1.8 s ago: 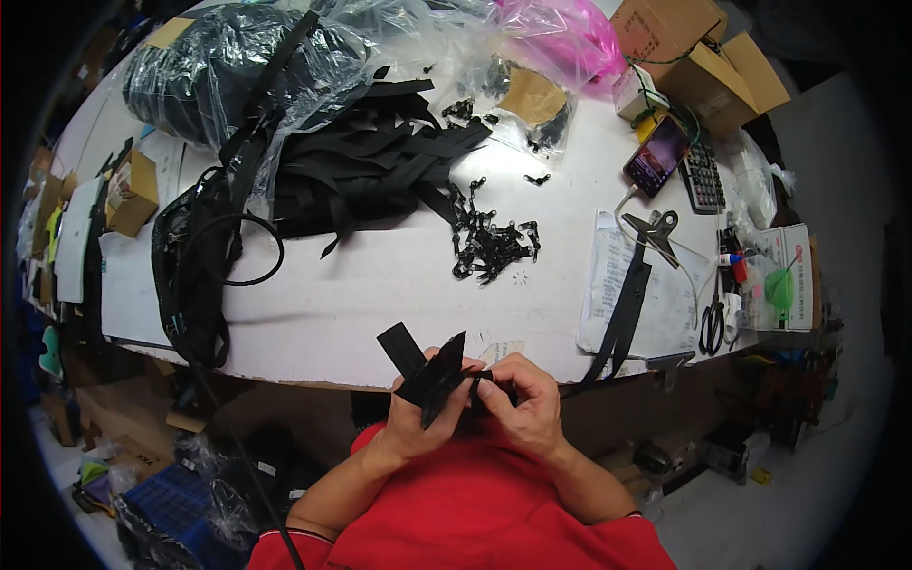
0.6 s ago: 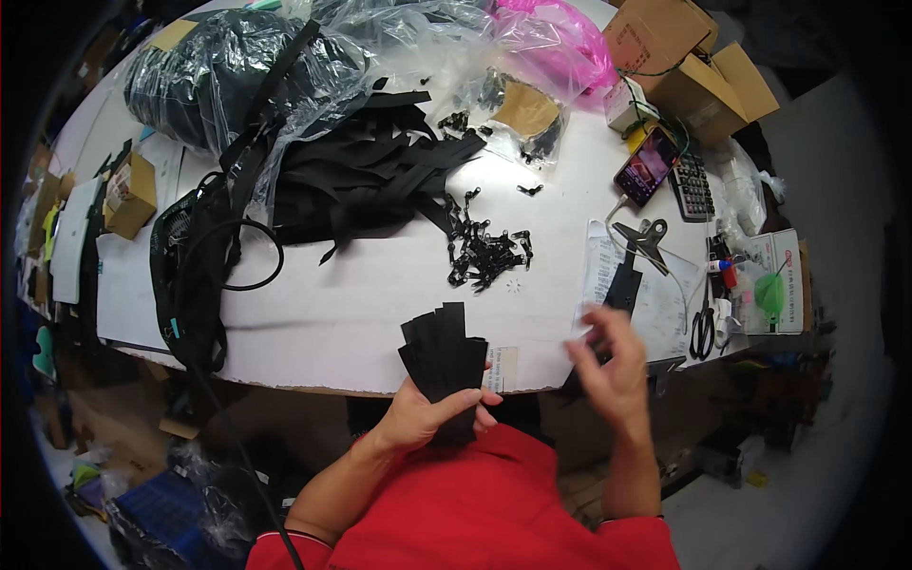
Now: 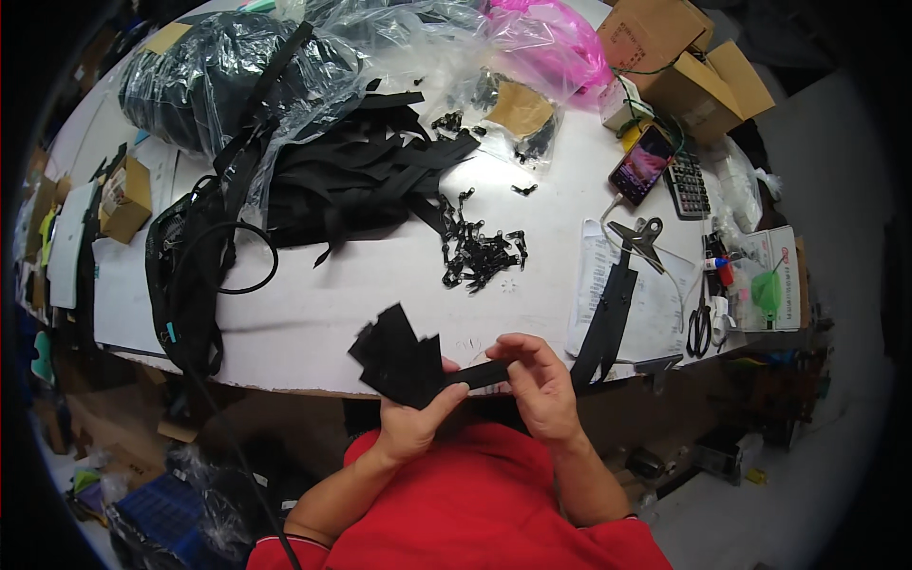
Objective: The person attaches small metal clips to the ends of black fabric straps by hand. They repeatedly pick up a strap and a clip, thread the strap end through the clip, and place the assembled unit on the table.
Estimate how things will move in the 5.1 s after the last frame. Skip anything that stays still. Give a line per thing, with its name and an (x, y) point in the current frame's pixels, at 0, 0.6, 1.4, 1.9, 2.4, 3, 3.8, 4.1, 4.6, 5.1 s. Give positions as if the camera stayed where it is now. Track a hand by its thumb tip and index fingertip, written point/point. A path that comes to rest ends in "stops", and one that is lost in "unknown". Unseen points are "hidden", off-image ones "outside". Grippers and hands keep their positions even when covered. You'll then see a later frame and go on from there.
bundle of black fabric straps: (403, 365) (437, 405) (389, 370) (420, 382) (431, 383) (406, 377) (422, 387) (412, 393) stops
black fabric strap: (482, 375) (508, 408) (444, 391) (470, 399) (470, 403) (458, 402) stops
small black metal clip: hidden hidden (473, 315) (477, 381) (473, 384) (471, 372) hidden hidden hidden hidden
left hand: (460, 387)/(452, 368) (466, 406)/(471, 383) (436, 383)/(434, 368) (462, 394)/(457, 365) (464, 392)/(455, 376) (454, 385)/(457, 367) (452, 389)/(461, 368) (451, 392)/(457, 371) stops
right hand: (505, 373)/(502, 351) (491, 396)/(487, 373) (475, 326)/(478, 309) (484, 389)/(486, 371) (484, 393)/(483, 376) (480, 392)/(483, 376) (472, 390)/(471, 386) (467, 391)/(469, 387) (466, 390)/(470, 392) (462, 392)/(465, 386)

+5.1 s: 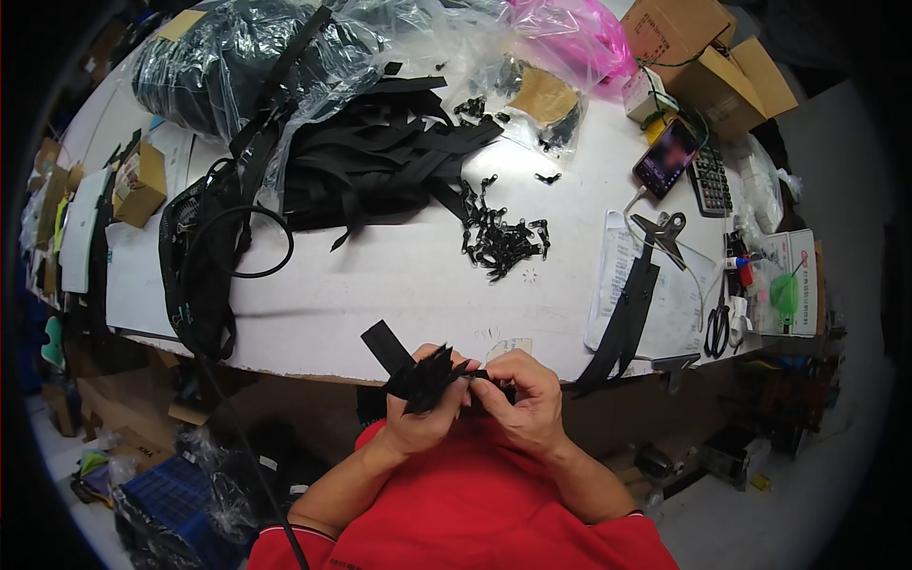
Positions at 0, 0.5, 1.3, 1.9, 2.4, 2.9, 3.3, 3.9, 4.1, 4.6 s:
bundle of black fabric straps: (423, 380) (422, 369) (452, 406) (434, 339) (452, 341) (423, 351) (422, 359) (428, 351) stops
black fabric strap: (479, 388) (478, 387) (488, 390) (490, 388) (507, 367) (486, 377) stops
left hand: (463, 379)/(468, 362) (465, 376)/(469, 358) (467, 389)/(469, 367) (466, 366)/(475, 358) (500, 366)/(495, 363) (476, 364)/(472, 345) (473, 372)/(479, 358) stops
right hand: (479, 383)/(481, 377) (479, 377)/(483, 378) (474, 391)/(480, 379) (495, 397)/(505, 384) (515, 382)/(523, 354) (489, 396)/(492, 377) (494, 379)/(492, 369) stops

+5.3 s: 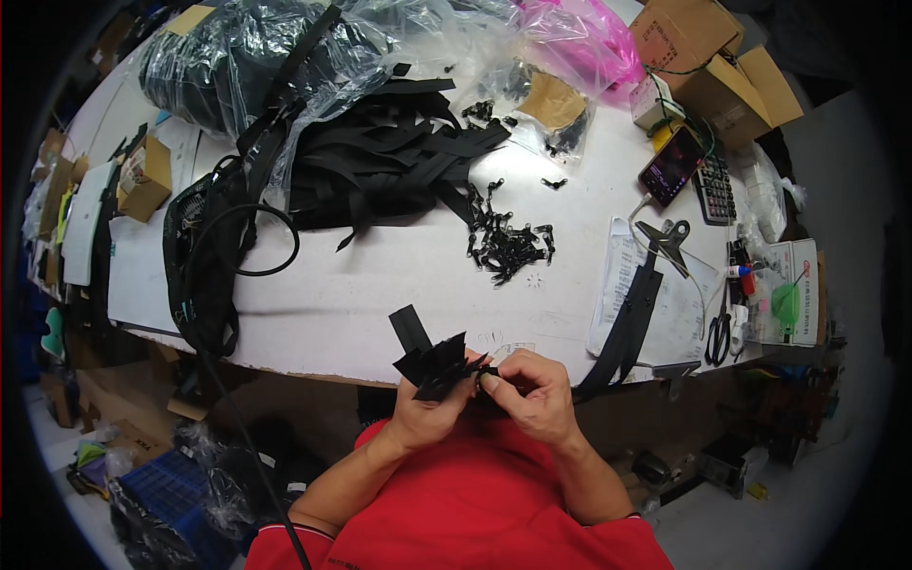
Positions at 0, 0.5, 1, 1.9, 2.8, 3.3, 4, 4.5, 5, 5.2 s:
bundle of black fabric straps: (433, 366) (431, 386) (436, 366) (437, 363) (436, 346) (421, 357) (425, 372) (423, 359) (429, 359) (431, 369)

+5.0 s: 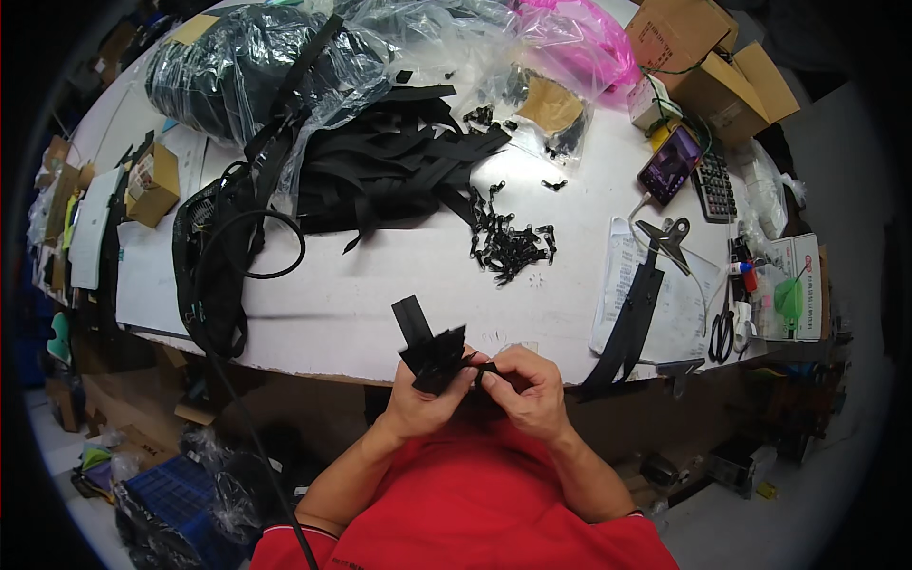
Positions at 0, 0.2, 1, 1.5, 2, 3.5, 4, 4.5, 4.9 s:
bundle of black fabric straps: (435, 358) (436, 368) (439, 368) (438, 338) (461, 356) (432, 369) (431, 364) (439, 359) (446, 365)
black fabric strap: (484, 382) (485, 383) (493, 384) (485, 384) (635, 311) stops
black fabric strap: hidden hidden hidden hidden hidden (476, 383) (480, 383) (493, 390) (495, 393)
small black metal clip: hidden hidden hidden hidden hidden (501, 278) (509, 327) (501, 370) (502, 374)
left hand: (471, 373)/(476, 354) (475, 376)/(481, 357) (476, 378)/(475, 369) (474, 364)/(478, 360) (496, 381)/(503, 364) (473, 372)/(470, 371) (471, 377)/(477, 368) (486, 378)/(485, 364) (490, 383)/(487, 366)
right hand: (486, 377)/(489, 374) (487, 378)/(493, 377) (484, 382)/(492, 367) (483, 404)/(488, 401) (564, 354)/(573, 323) (514, 276)/(520, 276) (519, 323)/(516, 312) (508, 380)/(509, 355) (508, 383)/(510, 366)

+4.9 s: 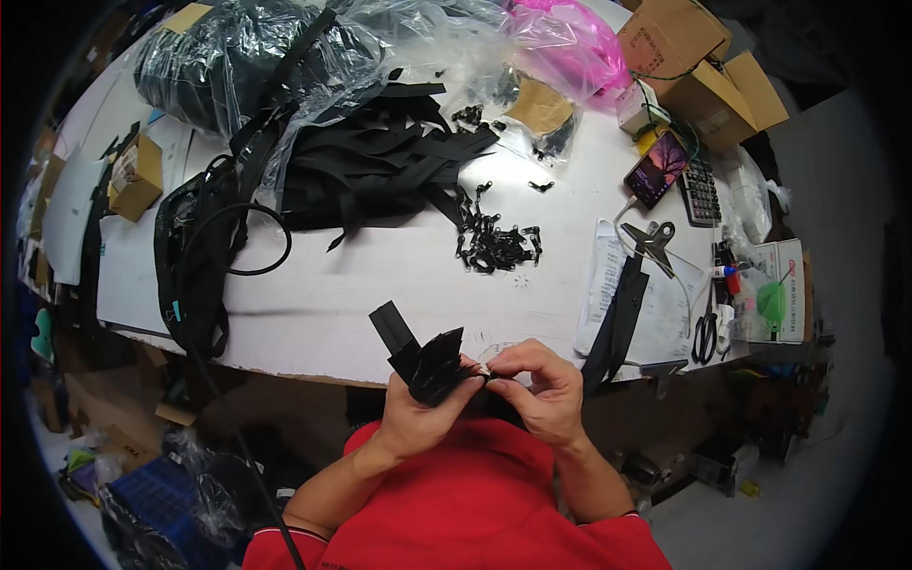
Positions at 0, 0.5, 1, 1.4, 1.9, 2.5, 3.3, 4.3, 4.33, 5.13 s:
bundle of black fabric straps: (430, 366) (434, 376) (429, 367) (435, 378) (435, 378) (422, 373) (423, 369) (446, 355) (446, 356) (434, 392)
black fabric strap: (480, 395) (478, 393) (478, 392) (476, 392) (479, 387) (471, 383) (476, 386) (606, 295) stops
left hand: (475, 384)/(472, 367) (471, 381)/(475, 361) (470, 376)/(479, 364) (467, 373)/(478, 363) (460, 385)/(472, 358) (451, 385)/(462, 363) (456, 370)/(454, 361) (477, 387)/(492, 365) (478, 390)/(494, 368) (491, 405)/(473, 371)
right hand: (493, 384)/(496, 367) (498, 390)/(503, 378) (490, 385)/(487, 380) (487, 379)/(483, 373) (479, 378)/(483, 375) (474, 379)/(478, 378) (474, 380)/(481, 368) (507, 364)/(509, 341) (498, 369)/(498, 348) (524, 362)/(509, 345)

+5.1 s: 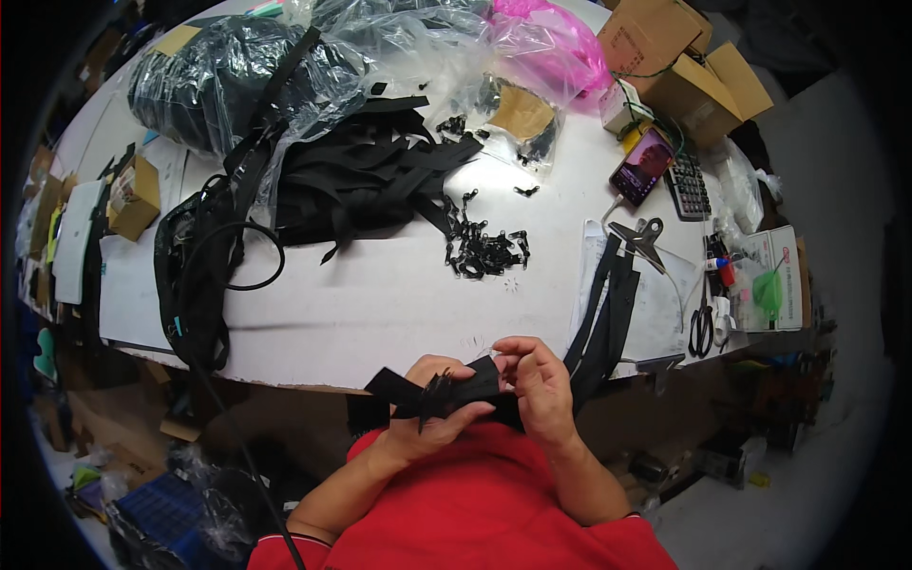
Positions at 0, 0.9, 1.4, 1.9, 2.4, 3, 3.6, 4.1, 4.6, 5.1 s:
bundle of black fabric straps: (430, 396) (459, 405) (411, 373) (426, 368) (433, 372) (443, 376) (449, 387) (459, 387) (447, 378) (457, 381)
black fabric strap: (480, 379) (490, 408) (468, 386) (480, 391) (489, 400) (496, 404) stops
small black metal clip: hidden hidden (526, 251) (528, 349) (528, 363) (509, 381) (500, 388) (501, 386) (490, 392) hidden
left hand: (486, 407)/(467, 374) (471, 401)/(475, 380) (454, 384)/(452, 374) (469, 386)/(470, 377) (475, 396)/(476, 382) (486, 402)/(480, 379) (485, 402)/(480, 382) (489, 402)/(481, 385) (479, 398)/(478, 379) (478, 402)/(480, 385)
right hand: (516, 363)/(502, 348) (486, 391)/(485, 372) (535, 250)/(539, 248) (536, 348)/(523, 341) (537, 361)/(526, 346) (515, 388)/(516, 368) (508, 396)/(507, 378) (507, 398)/(508, 379) (508, 392)/(506, 383) (512, 390)/(507, 383)

